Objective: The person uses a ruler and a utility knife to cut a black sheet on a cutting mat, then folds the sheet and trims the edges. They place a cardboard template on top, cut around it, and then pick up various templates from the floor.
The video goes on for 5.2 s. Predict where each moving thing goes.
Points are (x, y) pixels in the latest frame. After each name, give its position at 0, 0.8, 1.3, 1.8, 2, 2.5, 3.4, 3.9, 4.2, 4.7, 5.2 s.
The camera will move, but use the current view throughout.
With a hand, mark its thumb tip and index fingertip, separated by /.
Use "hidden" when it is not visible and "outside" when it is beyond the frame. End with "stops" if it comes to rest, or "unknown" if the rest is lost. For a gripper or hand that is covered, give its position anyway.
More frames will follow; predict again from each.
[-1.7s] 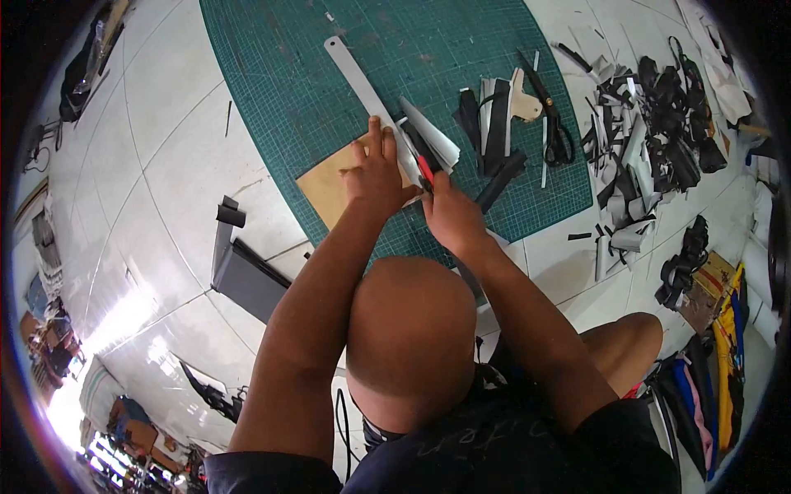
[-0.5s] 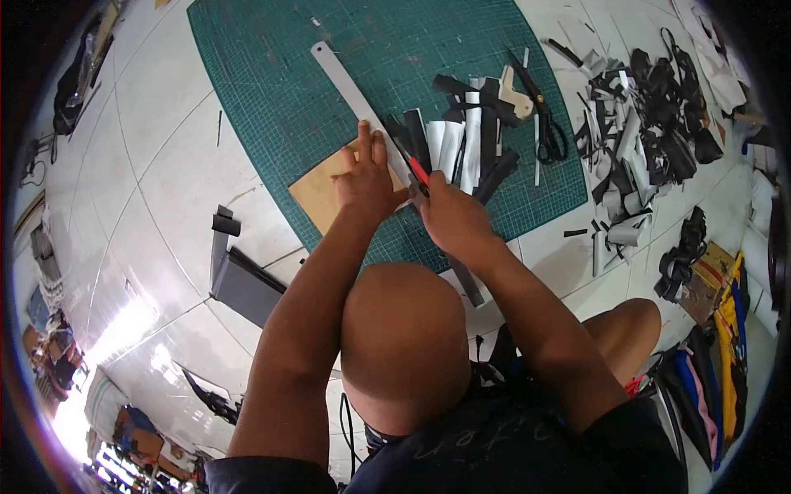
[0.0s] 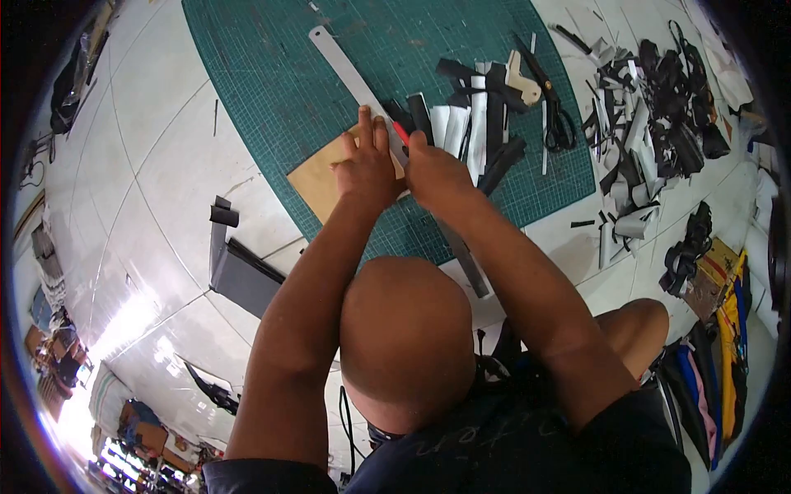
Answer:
red utility knife: (402, 133) (401, 132) (459, 166) (405, 139) (406, 138) (423, 143) (434, 115) (404, 129) (401, 132) (508, 143) (453, 117)
long steel ruler: (398, 151) (398, 152) (407, 163) (399, 156) (400, 155) (406, 158) (403, 158) (399, 153) (399, 155) (407, 161) (408, 166)
black and silver offcuts: (475, 123) (475, 123) (477, 121) (475, 117) (475, 117) (475, 117) (477, 112) (477, 118) (477, 118) (480, 126) (517, 111)
right hand: (419, 168)/(422, 159) (417, 162)/(420, 151) (459, 189)/(471, 181) (415, 171)/(423, 157) (418, 168)/(423, 152) (441, 173)/(445, 161) (434, 144)/(447, 135) (417, 160)/(421, 147) (418, 162)/(422, 149) (489, 168)/(498, 163) (450, 139)/(454, 130)

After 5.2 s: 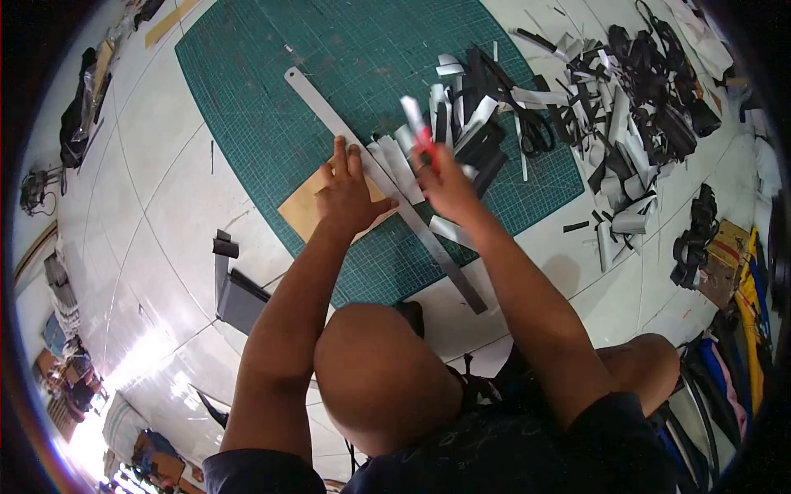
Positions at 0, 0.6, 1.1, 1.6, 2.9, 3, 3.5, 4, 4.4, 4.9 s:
red utility knife: (423, 136) (445, 245) (518, 152) (534, 83) (589, 73) (644, 87) (644, 217) (612, 242) (557, 193) (564, 201)
long steel ruler: (388, 189) (405, 195) stops
rectangular cardboard template: (314, 206) (345, 200) (339, 204) (342, 201) (339, 203) (338, 204) (338, 201) (338, 205) (299, 230) (303, 297)
black rectangular sheets: hidden hidden hidden hidden hidden hidden hidden hidden (271, 191) (307, 224)
large metal bulldog clip: hidden hidden hidden hidden hidden (607, 80) (615, 229) (580, 278) stops
left hand: (393, 204)/(352, 146) (365, 200)/(324, 164) (303, 245)/(281, 240) (315, 227)/(304, 223) (310, 223)/(308, 213) (312, 223)/(309, 214) (310, 221)/(308, 211) (306, 224)/(297, 211) (264, 258)/(253, 244) (283, 331)/(270, 317)
right hand: (422, 158)/(426, 149) (440, 265)/(462, 254) (506, 173)/(523, 164) (534, 111)/(545, 92) (580, 90)/(592, 81) (623, 88)/(623, 96) (628, 223)/(630, 224) (603, 256)/(612, 251) (554, 212)/(566, 193) (385, 245)/(388, 209)

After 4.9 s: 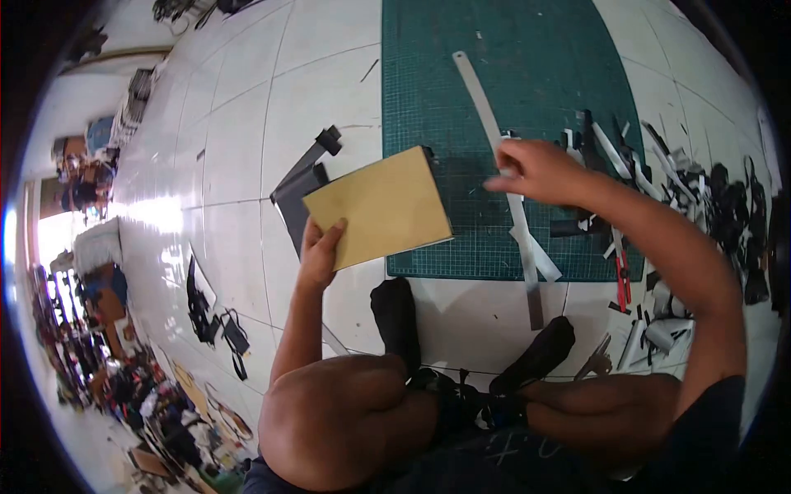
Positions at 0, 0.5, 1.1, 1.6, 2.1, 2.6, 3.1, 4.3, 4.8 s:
rectangular cardboard template: (381, 207) (402, 216) (397, 219) (408, 220) (508, 147) (528, 145) stops
black rectangular sheets: (428, 154) (446, 185) (440, 185) (389, 188) (401, 218) (393, 220) (324, 245) (313, 215) (301, 212)
stack of black sheets: (300, 207) (300, 207) (300, 207) (300, 207) (300, 207) (300, 207) (300, 207) (300, 207) (316, 186)
left hand: (341, 223)/(337, 207) (373, 224)/(374, 213) (372, 223)/(373, 214) (359, 214)/(371, 213) (375, 222)/(372, 216) (364, 222)/(361, 209) (292, 239)/(298, 220) (296, 222)/(292, 229) (295, 215)/(301, 222)
right hand: (494, 192)/(510, 170) (440, 227)/(455, 208) (429, 217)/(444, 215) (446, 212)/(450, 212) (550, 174)/(541, 172) (435, 208)/(460, 185) (360, 243)/(372, 233) (344, 213)/(358, 204) (327, 216)/(338, 209)

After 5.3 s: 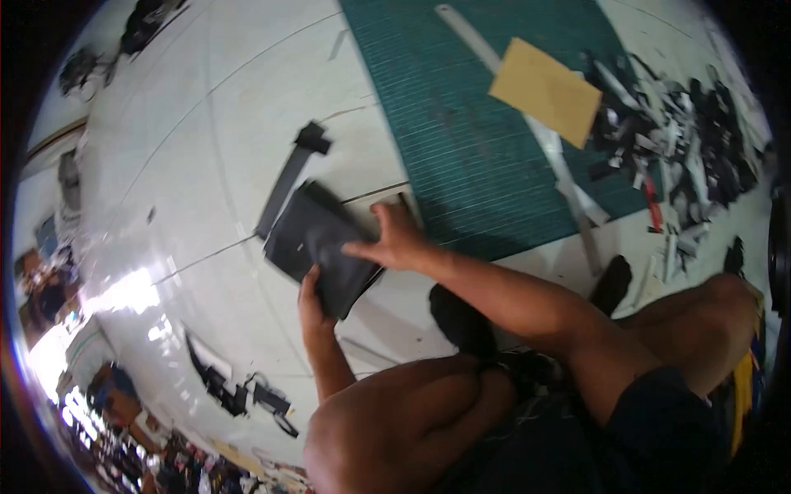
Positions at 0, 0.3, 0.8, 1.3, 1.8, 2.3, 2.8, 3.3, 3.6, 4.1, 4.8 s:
black rectangular sheets: (320, 247) (362, 268) (356, 271) (422, 154) (557, 41) (664, 180) (718, 215) (691, 211) (680, 178) (662, 136) (659, 152)
stack of black sheets: (320, 241) (359, 259) (358, 271) (426, 153) (550, 40) (666, 181) (723, 218) (696, 214) (684, 180) (664, 137) (663, 154)
long wide black strip: hidden hidden hidden hidden hidden (713, 161) (723, 196) (700, 197) (678, 180) (674, 173) (539, 129)
left hand: (312, 267)/(323, 259) (337, 292)/(353, 280) (341, 274)/(370, 261) (397, 149)/(428, 149) (572, 19)/(544, 38) (681, 198)/(648, 176) (733, 257)/(715, 198) (697, 232)/(683, 197) (689, 193)/(671, 162) (676, 143)/(649, 122) (672, 160)/(647, 139)
right hand: (348, 251)/(375, 212) (371, 275)/(382, 254) (389, 284)/(381, 256) (465, 213)/(458, 179) (733, 167)/(730, 164) (707, 148)/(707, 144) (711, 226)/(704, 211) (723, 205)/(718, 202) (717, 211)/(716, 220) (734, 219)/(727, 233) (693, 166)/(693, 165)

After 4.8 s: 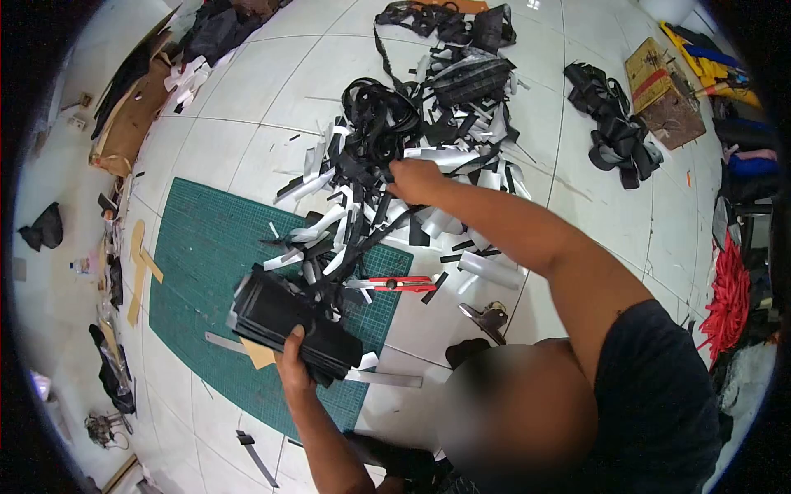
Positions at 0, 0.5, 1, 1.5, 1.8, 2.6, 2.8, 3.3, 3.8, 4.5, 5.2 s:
black rectangular sheets: (297, 325) (275, 351) (297, 346) (331, 339) (362, 342) (314, 326) (311, 313) (419, 310) (381, 316) (388, 327) (366, 299)
stack of black sheets: (297, 325) (275, 351) (297, 346) (331, 339) (362, 342) (314, 326) (311, 313) (419, 310) (381, 316) (388, 327) (366, 299)
long thin black strip: (386, 185) (406, 183) (386, 192) (400, 238) (400, 238) (398, 236) (427, 268) (357, 323) (418, 309) (384, 288) (385, 285)
left hand: (296, 329)/(294, 316) (276, 358)/(269, 345) (289, 359)/(293, 335) (352, 360)/(352, 340) (378, 386)/(386, 327) (330, 348)/(319, 309) (330, 335)/(305, 301) (402, 348)/(388, 313) (386, 332)/(366, 299) (360, 295)/(354, 290) (396, 303)/(392, 300)
right hand: (394, 185)/(399, 177) (399, 178)/(405, 176) (387, 185)/(395, 176) (382, 231)/(387, 237) (421, 295)/(399, 281) (445, 210)/(441, 208) (474, 260)/(477, 251) (357, 315)/(362, 300) (425, 318)/(431, 319) (424, 321)/(423, 316) (398, 297)/(398, 290)

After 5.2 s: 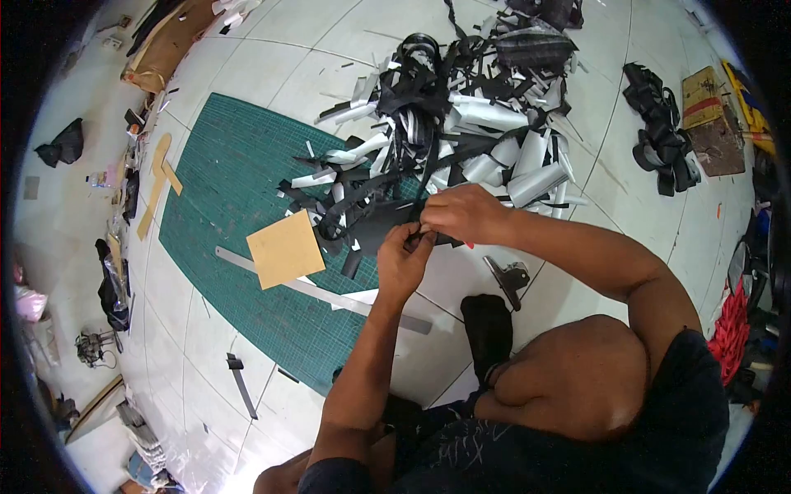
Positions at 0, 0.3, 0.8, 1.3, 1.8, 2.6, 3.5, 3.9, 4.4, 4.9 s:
black rectangular sheets: (398, 226) (422, 231) (424, 231) (421, 231) (420, 235) (409, 252) (406, 246) (410, 243) (419, 240) (417, 244)
stack of black sheets: (398, 226) (422, 231) (424, 231) (421, 231) (420, 235) (409, 252) (406, 246) (410, 243) (419, 240) (417, 244)
long thin black strip: (420, 216) (418, 217) (421, 217) (424, 230) (426, 241) (411, 246) (414, 253) (412, 242) (426, 246) (418, 240)
left hand: (427, 237)/(423, 234) (429, 239)/(423, 236) (425, 244)/(422, 241) (416, 239)/(423, 240) (413, 252)/(408, 252) (423, 258)/(423, 253) (419, 264)/(413, 255) (420, 258)/(418, 252) (421, 255)/(419, 252) (398, 257)/(391, 244)
right hand: (431, 230)/(434, 222) (426, 232)/(429, 227) (421, 227)/(429, 216) (434, 248)/(429, 234) (438, 242)/(444, 233) (419, 244)/(416, 241) (427, 258)/(420, 246) (425, 247)/(421, 237) (443, 245)/(444, 240) (454, 229)/(452, 215)

